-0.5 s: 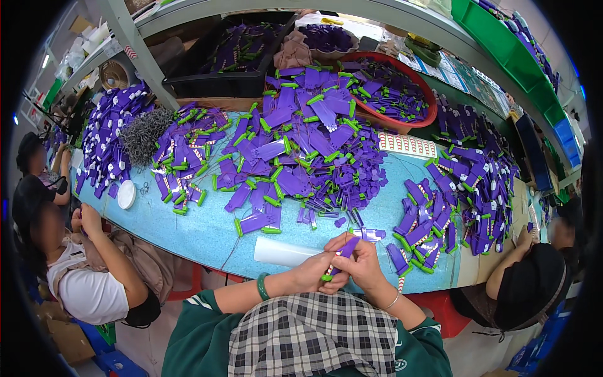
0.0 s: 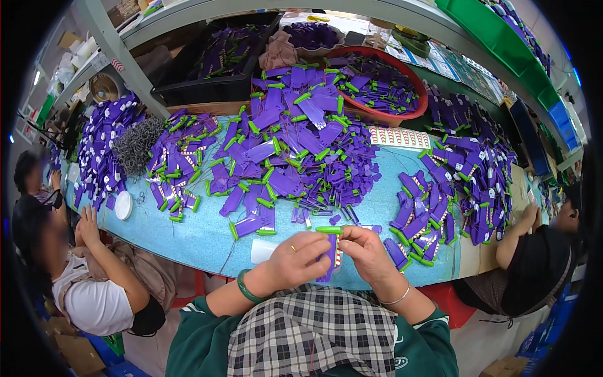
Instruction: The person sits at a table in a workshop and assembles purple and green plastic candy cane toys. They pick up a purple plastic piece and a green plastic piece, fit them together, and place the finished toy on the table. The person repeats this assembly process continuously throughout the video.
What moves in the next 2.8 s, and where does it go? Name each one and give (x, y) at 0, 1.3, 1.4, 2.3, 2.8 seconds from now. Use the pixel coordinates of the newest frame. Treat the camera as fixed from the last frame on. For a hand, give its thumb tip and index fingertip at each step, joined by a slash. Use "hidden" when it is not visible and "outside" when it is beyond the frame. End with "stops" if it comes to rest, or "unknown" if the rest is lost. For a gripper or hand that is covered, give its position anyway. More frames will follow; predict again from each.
purple toy body with green end and toothed edge: (329, 253) (356, 235) (348, 232) (324, 260) (246, 213)
left hand: (321, 258)/(323, 260) (311, 217)/(314, 212) (320, 230)/(321, 220) (328, 268)/(329, 259) (248, 208)/(253, 202)
right hand: (338, 243)/(333, 241) (354, 246)/(354, 225) (351, 247)/(353, 223) (335, 266)/(331, 256) (340, 224)/(342, 221)

